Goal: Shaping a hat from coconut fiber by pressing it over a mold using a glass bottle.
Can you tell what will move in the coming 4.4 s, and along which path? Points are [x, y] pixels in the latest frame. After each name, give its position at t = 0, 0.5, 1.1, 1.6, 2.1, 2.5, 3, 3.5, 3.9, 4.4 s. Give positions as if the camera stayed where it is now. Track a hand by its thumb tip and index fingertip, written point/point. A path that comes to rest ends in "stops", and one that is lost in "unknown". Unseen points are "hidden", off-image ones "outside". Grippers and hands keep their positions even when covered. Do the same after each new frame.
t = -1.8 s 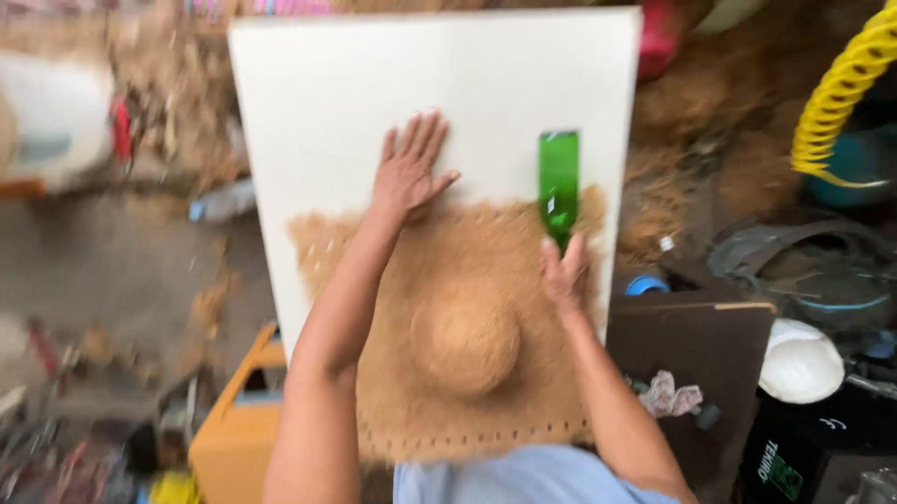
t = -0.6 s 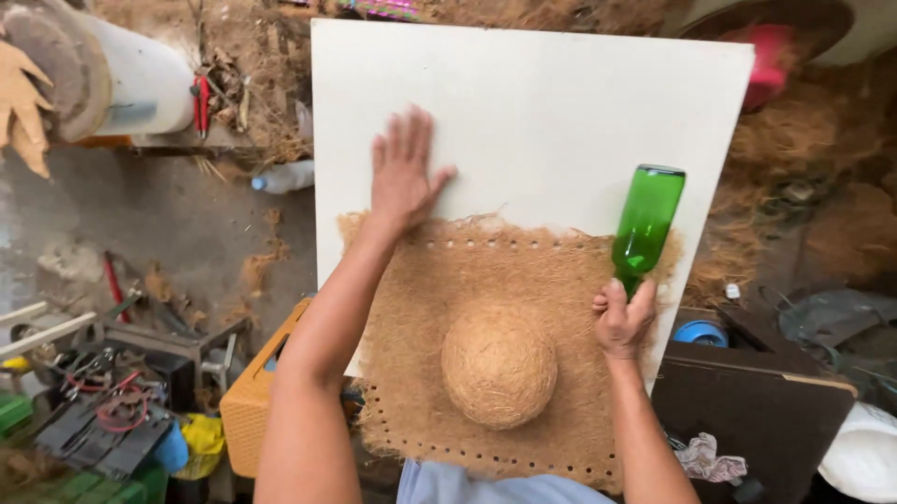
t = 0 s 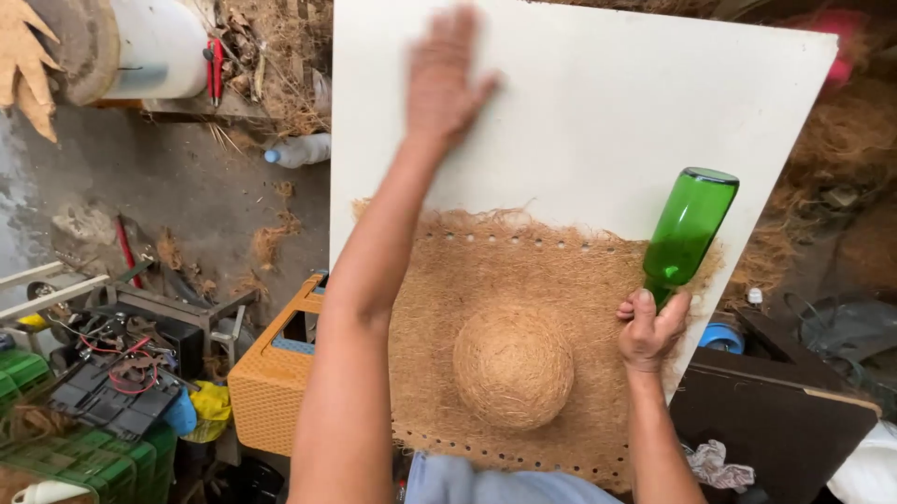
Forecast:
green glass bottle: [688, 232] [686, 231] [703, 225] [696, 239] [700, 245] [709, 251] [706, 243] [710, 251] [713, 244] [700, 247]
left hand: [497, 68]/[464, 14] [461, 81]/[418, 18] [548, 87]/[526, 15] [656, 131]/[679, 66] [658, 134]/[658, 55] [633, 111]/[638, 57] [577, 169]/[549, 100] [484, 98]/[448, 47] [578, 175]/[588, 122] [484, 195]/[486, 146]
right hand: [648, 290]/[656, 288] [647, 291]/[656, 290] [654, 289]/[664, 286] [652, 296]/[659, 292] [654, 305]/[655, 299] stops

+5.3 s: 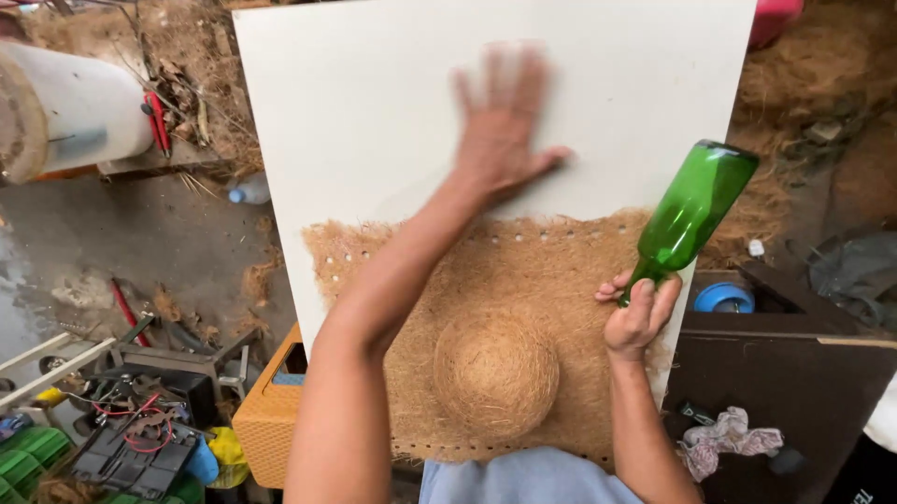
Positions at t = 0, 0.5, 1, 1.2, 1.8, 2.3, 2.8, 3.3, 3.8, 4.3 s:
green glass bottle: [691, 213] [697, 227] [699, 224] [704, 216] [679, 215] [736, 341] [801, 412] [746, 382] [669, 434] [547, 407]
coconut fiber hat: [495, 360] [495, 360] [495, 360] [495, 360] [494, 362] [520, 382] [551, 294] [479, 248] [474, 252] [473, 265]
left hand: [567, 167]/[552, 93] [568, 113]/[563, 40] unknown
right hand: [646, 285]/[643, 277] [653, 290]/[646, 280] [656, 289]/[646, 280] [659, 285]/[651, 275] [667, 280]/[653, 275] [713, 412]/[687, 386] [760, 474]/[722, 432] [720, 452]/[685, 421] [604, 485]/[609, 455] [575, 474]/[585, 442]

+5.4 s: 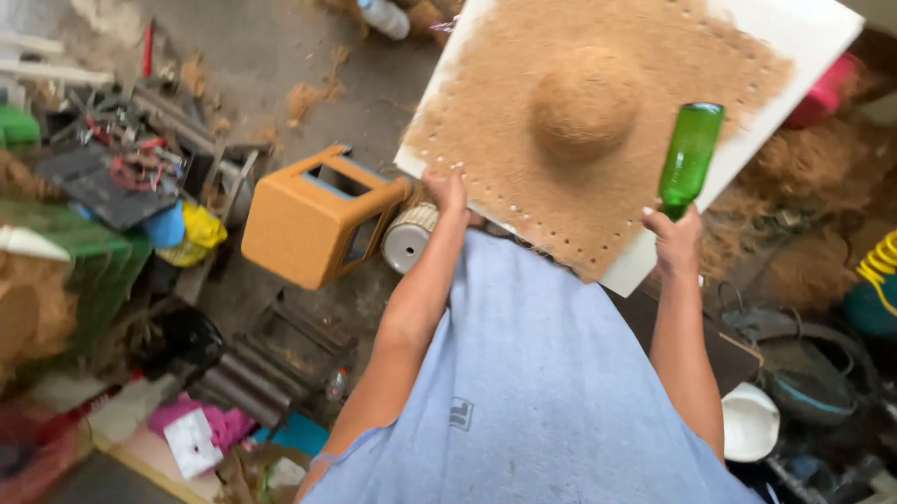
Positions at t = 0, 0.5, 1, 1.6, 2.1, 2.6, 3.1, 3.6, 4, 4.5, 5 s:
green glass bottle: [690, 157] [663, 245] [659, 253] [623, 330] [541, 473] [467, 487] [395, 493] [375, 438] [379, 390] [363, 364] [356, 395]
coconut fiber hat: [583, 109] [592, 110] [566, 136] [587, 172] [599, 400] [552, 404] [484, 428] [426, 413] [417, 380] [387, 350] [369, 361]
left hand: [465, 166]/[432, 165] [448, 150]/[417, 114] [432, 125]/[414, 92] [498, 239]/[509, 199] [509, 457]/[554, 428] [461, 439]/[503, 431] [407, 431]/[446, 445] [410, 419]/[429, 394] [409, 371]/[420, 361] [369, 313]/[385, 308] [380, 328]/[399, 323]
right hand: [645, 214]/[666, 199] [615, 271]/[644, 278] [612, 268]/[631, 281] [570, 320]/[584, 327] [500, 431]/[521, 449] [459, 453]/[470, 469] [404, 468]/[406, 473] [367, 422]/[379, 434] [358, 380]/[361, 395] [332, 359]/[334, 369] [332, 373]/[330, 389]

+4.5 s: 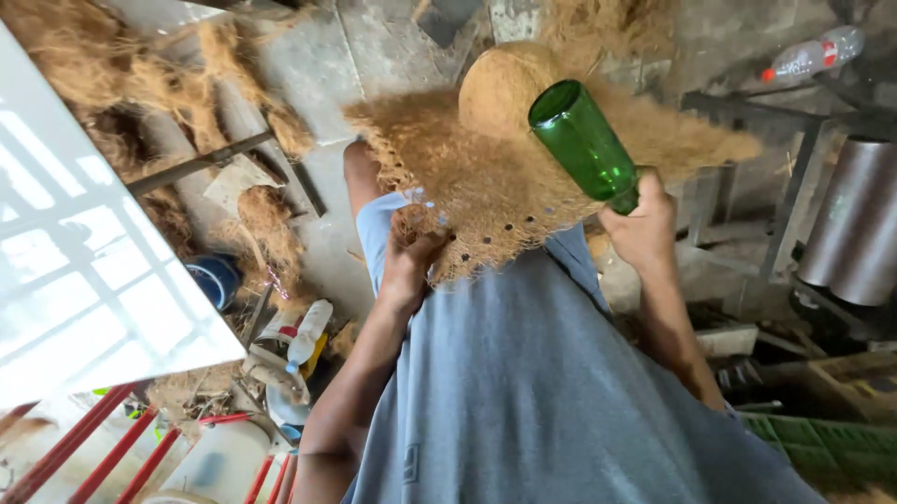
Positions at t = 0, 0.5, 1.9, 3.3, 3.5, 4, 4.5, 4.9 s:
green glass bottle: [586, 144] [622, 132] [515, 314] [715, 145] [575, 111] [507, 120] [519, 152] [517, 72]
coconut fiber hat: [512, 137] [510, 177] [507, 221] [490, 255] [490, 255] [493, 229] [493, 223] [487, 240]
left hand: [444, 232]/[428, 209] [427, 213]/[409, 183] [360, 318]/[341, 272] [447, 143]/[445, 80] [416, 176]/[403, 109] [515, 333]/[535, 309] [510, 335]/[523, 309] [471, 216]/[443, 159]
right hand: [607, 205]/[627, 189] [613, 203]/[641, 191] [558, 355]/[575, 330] [702, 235]/[744, 202] [630, 184]/[650, 148] [554, 155]/[548, 89] [560, 203]/[561, 139] [560, 101]/[560, 41]

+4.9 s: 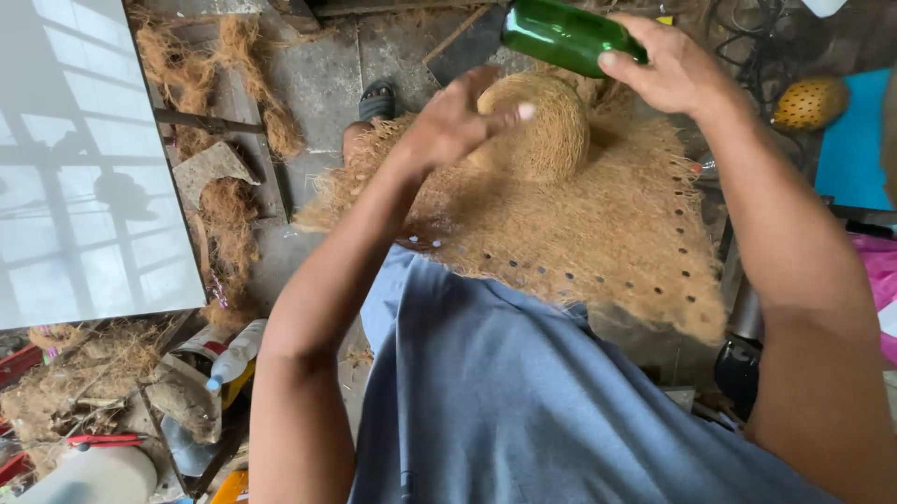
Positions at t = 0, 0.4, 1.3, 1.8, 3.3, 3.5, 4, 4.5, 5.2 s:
green glass bottle: [570, 38] [545, 56] [555, 69] [558, 148] [555, 178] [639, 105] [721, 101] [734, 176] [568, 57]
coconut fiber hat: [533, 168] [545, 166] [531, 170] [531, 170] [540, 153] [541, 164] [529, 153] [534, 156] [560, 164]
left hand: [535, 124]/[500, 91] [559, 133]/[478, 83] [532, 8]/[517, 0] [530, 200]/[540, 144] [554, 318]/[567, 263] [543, 278]/[572, 252] [419, 221]/[460, 200] [385, 233]/[413, 213] outside
right hand: [607, 60]/[607, 21] [577, 79]/[570, 19] [611, 100]/[586, 33] [609, 177]/[591, 130] [610, 206]/[612, 183] [657, 157]/[674, 131] [672, 177]/[696, 152] [671, 246]/[690, 231] [607, 92]/[608, 79]

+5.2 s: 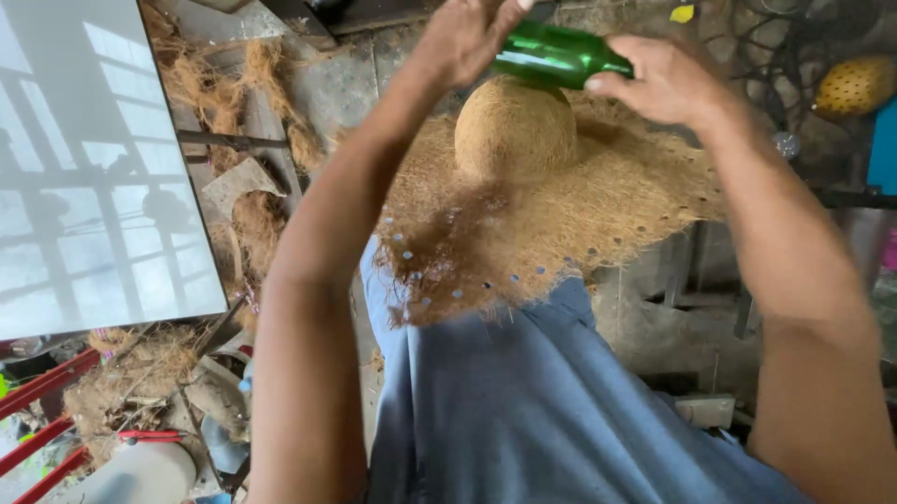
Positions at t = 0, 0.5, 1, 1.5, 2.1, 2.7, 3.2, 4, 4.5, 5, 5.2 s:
green glass bottle: [555, 56] [554, 116] [550, 136] [532, 149] [679, 108] [725, 126] [616, 72] [553, 135] [552, 165] [563, 64] [571, 85]
coconut fiber hat: [516, 162] [516, 162] [516, 162] [516, 162] [532, 157] [533, 152] [528, 157] [537, 143] stops
left hand: [528, 2]/[520, 3] [518, 147]/[524, 90] [500, 154]/[499, 142] [494, 190]/[483, 153] [520, 279]/[541, 248] [410, 234]/[448, 215] [544, 309]/[572, 221] [517, 159]/[527, 106] [529, 230]/[533, 178] [538, 14]/[531, 22] [553, 67]/[543, 30]
right hand: [598, 88]/[601, 75] [592, 145]/[589, 113] [607, 170]/[601, 140] [620, 170]/[605, 144] [696, 178]/[722, 168] [712, 208]/[727, 176] [679, 89]/[698, 94] [601, 160]/[595, 130] [629, 184]/[613, 169] [618, 94]/[611, 76] [624, 114]/[628, 99]

